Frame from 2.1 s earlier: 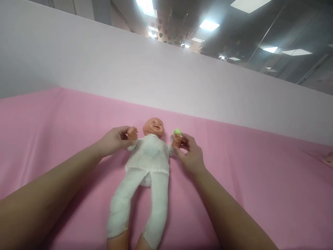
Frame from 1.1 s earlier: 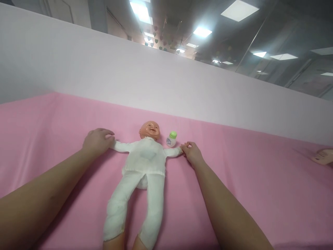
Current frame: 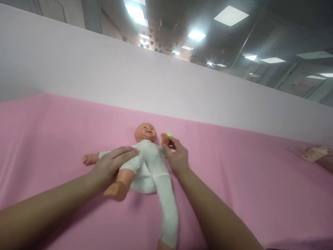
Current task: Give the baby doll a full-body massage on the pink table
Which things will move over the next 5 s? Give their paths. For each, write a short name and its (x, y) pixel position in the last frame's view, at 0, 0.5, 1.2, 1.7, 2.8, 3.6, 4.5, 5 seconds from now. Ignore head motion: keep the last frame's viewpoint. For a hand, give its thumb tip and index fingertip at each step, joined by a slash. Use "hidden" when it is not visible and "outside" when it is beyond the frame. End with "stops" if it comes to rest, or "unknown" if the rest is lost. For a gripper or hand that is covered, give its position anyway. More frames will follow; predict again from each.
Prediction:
left hand: (130, 168)/(140, 154) (131, 175)/(141, 154) (128, 204)/(149, 196) (131, 167)/(140, 154) (131, 177)/(147, 167) (132, 192)/(148, 180) unknown
right hand: (166, 146)/(167, 138) (156, 153)/(155, 143) (180, 148)/(186, 143) (156, 156)/(151, 148) (177, 144)/(184, 139) (179, 143)/(182, 139) (157, 152)/(153, 146) (174, 142)/(176, 138)

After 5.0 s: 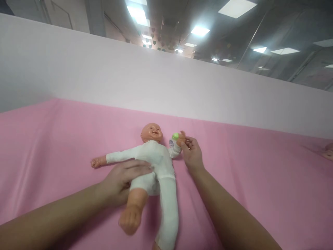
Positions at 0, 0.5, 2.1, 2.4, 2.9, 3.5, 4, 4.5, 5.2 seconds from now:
baby doll with white cloth body: (154, 163) (154, 162) (154, 162) (155, 163) (155, 161) (154, 162) (153, 163) (153, 162) (147, 161)
left hand: (142, 186)/(154, 172) (141, 195)/(158, 183) (138, 177)/(151, 168) (138, 164)/(145, 155) (140, 174)/(152, 167) (139, 181)/(154, 175) (137, 165)/(147, 159) (141, 199)/(153, 194) (128, 175)/(132, 168)
right hand: (181, 143)/(183, 138) (188, 148)/(192, 146) (187, 144)/(188, 142) (171, 153)/(166, 145) (175, 148)/(177, 140) (183, 145)/(189, 139) (166, 157)/(157, 148) unknown

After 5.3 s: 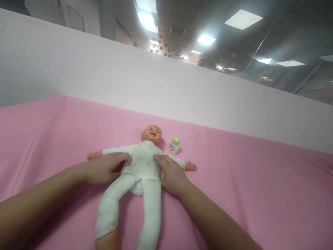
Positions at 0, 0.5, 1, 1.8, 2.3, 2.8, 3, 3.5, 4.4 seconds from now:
left hand: (124, 174)/(128, 169) (126, 153)/(126, 154) (124, 145)/(123, 134) (134, 159)/(138, 143) (125, 149)/(122, 151) (128, 148)/(126, 145) (133, 154)/(132, 139) (132, 157)/(144, 144) (125, 136)/(124, 135)
right hand: (163, 172)/(154, 157) (127, 229)/(113, 213) (144, 202)/(137, 198) (148, 180)/(149, 162) (120, 247)/(126, 236) (136, 222)/(133, 206) (150, 185)/(146, 169) (144, 178)/(142, 164) (132, 224)/(131, 205)

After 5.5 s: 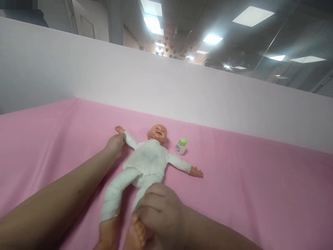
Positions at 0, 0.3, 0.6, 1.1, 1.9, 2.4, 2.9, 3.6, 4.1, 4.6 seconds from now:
left hand: (128, 135)/(126, 136) (129, 133)/(130, 134) (144, 141)/(148, 134) (148, 148)/(153, 142) (127, 133)/(126, 132) (147, 147)/(151, 142) (137, 137)/(135, 133) (136, 137)/(134, 130) (147, 150)/(152, 143) unknown
right hand: (132, 242)/(136, 226) (125, 248)/(132, 233) (148, 211)/(147, 193) (157, 174)/(153, 160) outside/(126, 237) (158, 178)/(154, 163) (151, 200)/(146, 185) (135, 235)/(132, 218) (157, 175)/(153, 162) (138, 231)/(133, 217)

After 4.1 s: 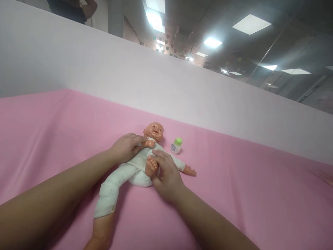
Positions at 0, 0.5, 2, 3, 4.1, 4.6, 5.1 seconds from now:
baby doll with white cloth body: (142, 158) (143, 158) (144, 156) (150, 160) (135, 167) (144, 163) (158, 161)
right hand: (153, 173)/(149, 160) (132, 228)/(127, 214) (128, 245)/(125, 235) (152, 167)/(159, 148) (164, 166)/(168, 156) (166, 164)/(162, 156) (170, 169)/(169, 163)

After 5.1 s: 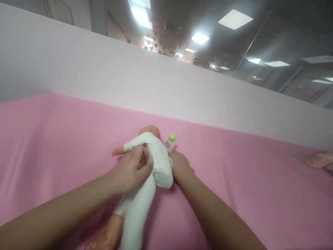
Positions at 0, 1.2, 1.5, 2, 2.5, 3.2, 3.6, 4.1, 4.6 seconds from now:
baby doll with white cloth body: (153, 160) (144, 152) (146, 152) (147, 152) (146, 152) (145, 154) (145, 156) (145, 157) (145, 161)
right hand: (166, 166)/(165, 160) (141, 182)/(156, 149) (151, 183)/(159, 148) (153, 165)/(164, 157) (153, 168)/(159, 167) (153, 170)/(154, 174) (150, 172)/(150, 171) (151, 168)/(149, 158) (150, 168)/(149, 162)

